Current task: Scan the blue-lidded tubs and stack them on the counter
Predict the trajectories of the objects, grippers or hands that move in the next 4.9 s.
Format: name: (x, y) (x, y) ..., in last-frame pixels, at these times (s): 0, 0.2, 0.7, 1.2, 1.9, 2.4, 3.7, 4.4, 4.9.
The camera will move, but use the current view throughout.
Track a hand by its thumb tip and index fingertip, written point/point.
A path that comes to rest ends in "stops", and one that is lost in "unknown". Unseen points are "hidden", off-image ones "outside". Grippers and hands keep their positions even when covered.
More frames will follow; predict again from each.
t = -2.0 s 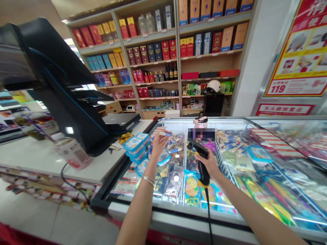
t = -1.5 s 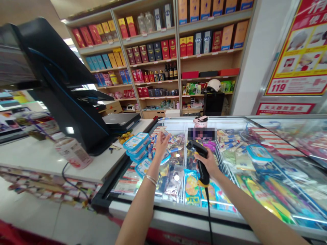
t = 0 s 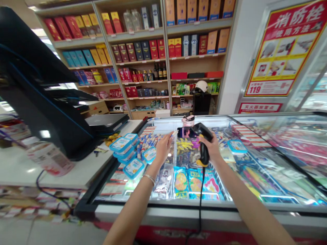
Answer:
black and yellow barcode scanner: (204, 142) (244, 138) (264, 145) (263, 144) (273, 144) (216, 135) (188, 158) (188, 158) (187, 160)
small wrapped snack stick: (173, 136) (203, 135) (216, 131) (219, 134) hidden hidden hidden hidden hidden
left hand: (172, 137)/(174, 132) (199, 140)/(201, 134) (218, 133)/(217, 132) (217, 132)/(216, 134) (210, 124)/(210, 120) (153, 136)/(152, 133) (149, 141)/(148, 140) (155, 133)/(152, 137) (157, 135)/(153, 142)
right hand: (199, 137)/(206, 134) (239, 133)/(245, 131) (260, 141)/(264, 141) (259, 140)/(263, 141) (269, 139)/(271, 139) (212, 130)/(218, 128) (181, 153)/(186, 147) (181, 153)/(187, 147) (180, 156)/(185, 149)

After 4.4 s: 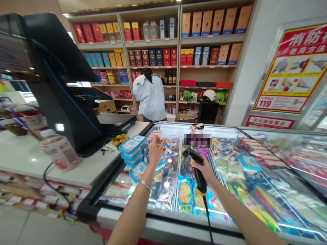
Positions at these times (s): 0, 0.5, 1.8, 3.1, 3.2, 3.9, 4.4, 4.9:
black and yellow barcode scanner: (197, 168) (196, 171) (237, 166) (289, 176) (289, 176) (287, 177) (287, 177) (257, 158)
small wrapped snack stick: (158, 138) (163, 141) (175, 140) (230, 151) (231, 151) (232, 153) hidden hidden
left hand: (165, 138)/(161, 142) (167, 140)/(162, 147) (177, 146)/(173, 154) (232, 157)/(232, 153) (232, 157)/(233, 153) (234, 157)/(235, 157) (234, 156)/(235, 154) (160, 140)/(160, 138)
right hand: (191, 162)/(195, 156) (189, 164)/(194, 158) (229, 158)/(235, 153) (282, 169)/(283, 168) (281, 169)/(284, 168) (280, 169)/(284, 168) (280, 170)/(283, 168) (250, 151)/(254, 149)

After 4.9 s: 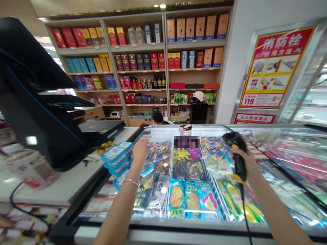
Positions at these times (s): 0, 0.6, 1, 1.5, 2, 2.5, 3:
black and yellow barcode scanner: (239, 155) (183, 168) stops
left hand: (147, 146)/(148, 144) (141, 152)/(144, 150) (140, 153)/(142, 155) (140, 154)/(142, 154) (153, 145)/(153, 141) stops
right hand: (232, 149)/(236, 147) (178, 161)/(182, 157) stops

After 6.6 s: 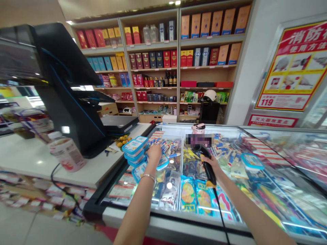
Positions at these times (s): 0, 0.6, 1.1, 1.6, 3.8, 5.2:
black and yellow barcode scanner: (206, 163) (205, 164) (205, 167) (205, 167) (297, 165) (198, 168)
small wrapped snack stick: hidden hidden hidden hidden (176, 156) (168, 142)
left hand: (159, 149)/(160, 150) (170, 140)/(169, 138) (173, 142)/(171, 139) (172, 142)/(171, 138) (211, 142)/(210, 139) (169, 143)/(170, 140)
right hand: (201, 156)/(203, 155) (199, 157)/(203, 153) (197, 159)/(203, 154) (197, 159)/(203, 154) (288, 156)/(292, 156) (192, 160)/(196, 157)

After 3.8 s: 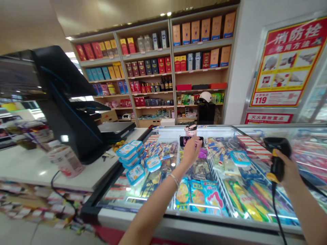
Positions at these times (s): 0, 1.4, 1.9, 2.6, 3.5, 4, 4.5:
black and yellow barcode scanner: (278, 159) (188, 168) (189, 168) (189, 168) (264, 160) (260, 158) (259, 158)
small wrapped snack stick: (167, 157) (160, 145) (162, 146) (164, 146) (210, 144) stops
left hand: (199, 142)/(199, 139) (161, 145)/(162, 143) (165, 149)/(166, 146) (165, 148)/(167, 146) (212, 148)/(212, 145) (213, 144)/(213, 142) (211, 144)/(215, 145)
right hand: (270, 151)/(273, 150) (181, 160)/(186, 157) (181, 160)/(189, 156) (182, 160)/(190, 157) (259, 153)/(261, 155) (256, 151)/(260, 154) (255, 152)/(259, 153)

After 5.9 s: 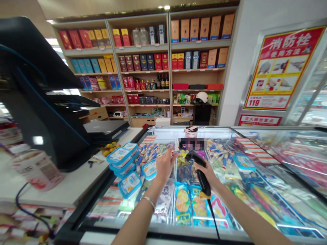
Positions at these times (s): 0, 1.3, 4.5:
black and yellow barcode scanner: (201, 172) (200, 177) (277, 159)
left hand: (177, 153)/(174, 150) (174, 153)/(174, 153) (241, 152)/(226, 148)
right hand: (194, 163)/(197, 160) (190, 168)/(196, 161) (274, 151)/(274, 156)

